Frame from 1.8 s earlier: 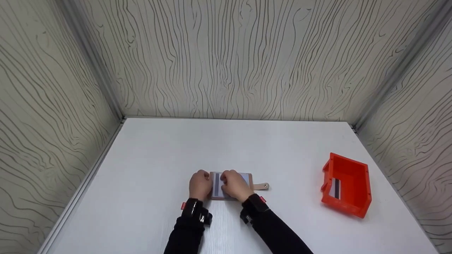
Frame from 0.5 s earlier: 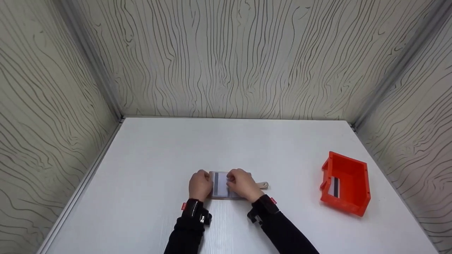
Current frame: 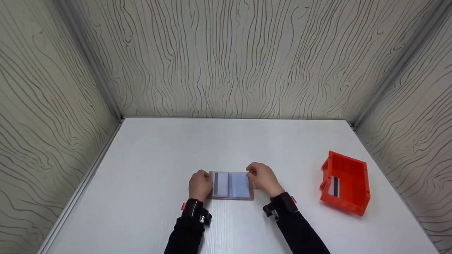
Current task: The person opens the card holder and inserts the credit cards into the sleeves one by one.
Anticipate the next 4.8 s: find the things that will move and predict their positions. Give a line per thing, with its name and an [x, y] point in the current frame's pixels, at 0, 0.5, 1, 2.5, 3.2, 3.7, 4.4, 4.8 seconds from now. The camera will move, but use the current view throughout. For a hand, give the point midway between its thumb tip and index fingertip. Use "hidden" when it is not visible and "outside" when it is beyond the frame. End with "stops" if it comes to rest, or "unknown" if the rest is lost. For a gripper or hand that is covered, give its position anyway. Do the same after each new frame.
right hand: [253, 179] [273, 176] [292, 171] [345, 173] [345, 181] [344, 185] stops

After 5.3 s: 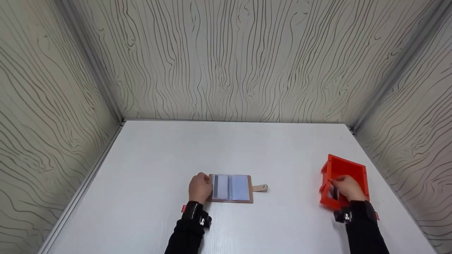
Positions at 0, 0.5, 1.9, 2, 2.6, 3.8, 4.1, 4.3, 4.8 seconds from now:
white card with black magnetic stripe: [333, 190] [334, 189] hidden hidden [343, 179] [318, 162] [307, 161] [297, 163] [277, 167]

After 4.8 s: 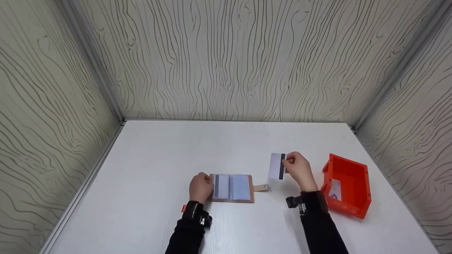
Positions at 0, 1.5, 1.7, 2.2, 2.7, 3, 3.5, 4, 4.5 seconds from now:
white card with black magnetic stripe: [278, 167] [240, 182] [237, 183] [235, 185] [234, 186] [234, 185] [233, 185] stops
right hand: [290, 165] [252, 181] [249, 183] [247, 184] [246, 185] [246, 186] [246, 186] stops

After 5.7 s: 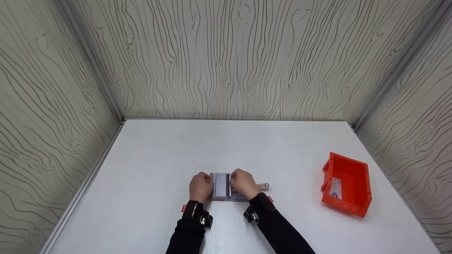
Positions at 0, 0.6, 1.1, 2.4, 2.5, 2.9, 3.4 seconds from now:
right hand: [237, 184] [239, 183] [256, 176] [319, 169] [324, 168] [338, 173] [340, 178]

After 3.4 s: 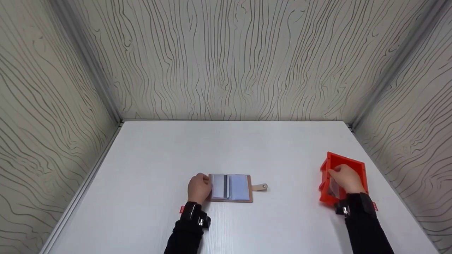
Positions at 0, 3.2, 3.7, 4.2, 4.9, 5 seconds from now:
light gray illustrated card: [333, 188] [334, 186] [334, 184] [335, 182] [342, 174] [343, 173]
right hand: [338, 178] [340, 187] unknown

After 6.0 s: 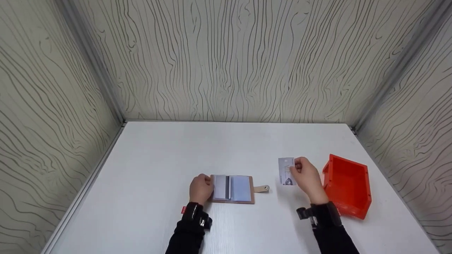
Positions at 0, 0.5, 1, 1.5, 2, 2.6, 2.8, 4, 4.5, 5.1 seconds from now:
light gray illustrated card: [287, 171] [264, 176] [252, 178] [243, 180] [239, 179] [230, 183] [228, 184] stops
left hand: [217, 185] [216, 184] [230, 183] [240, 183] [237, 184] [228, 186] [227, 187] [225, 190] stops
right hand: [298, 171] [275, 175] [263, 179] [254, 181] [254, 180] [257, 185] [257, 186] [256, 193] stops

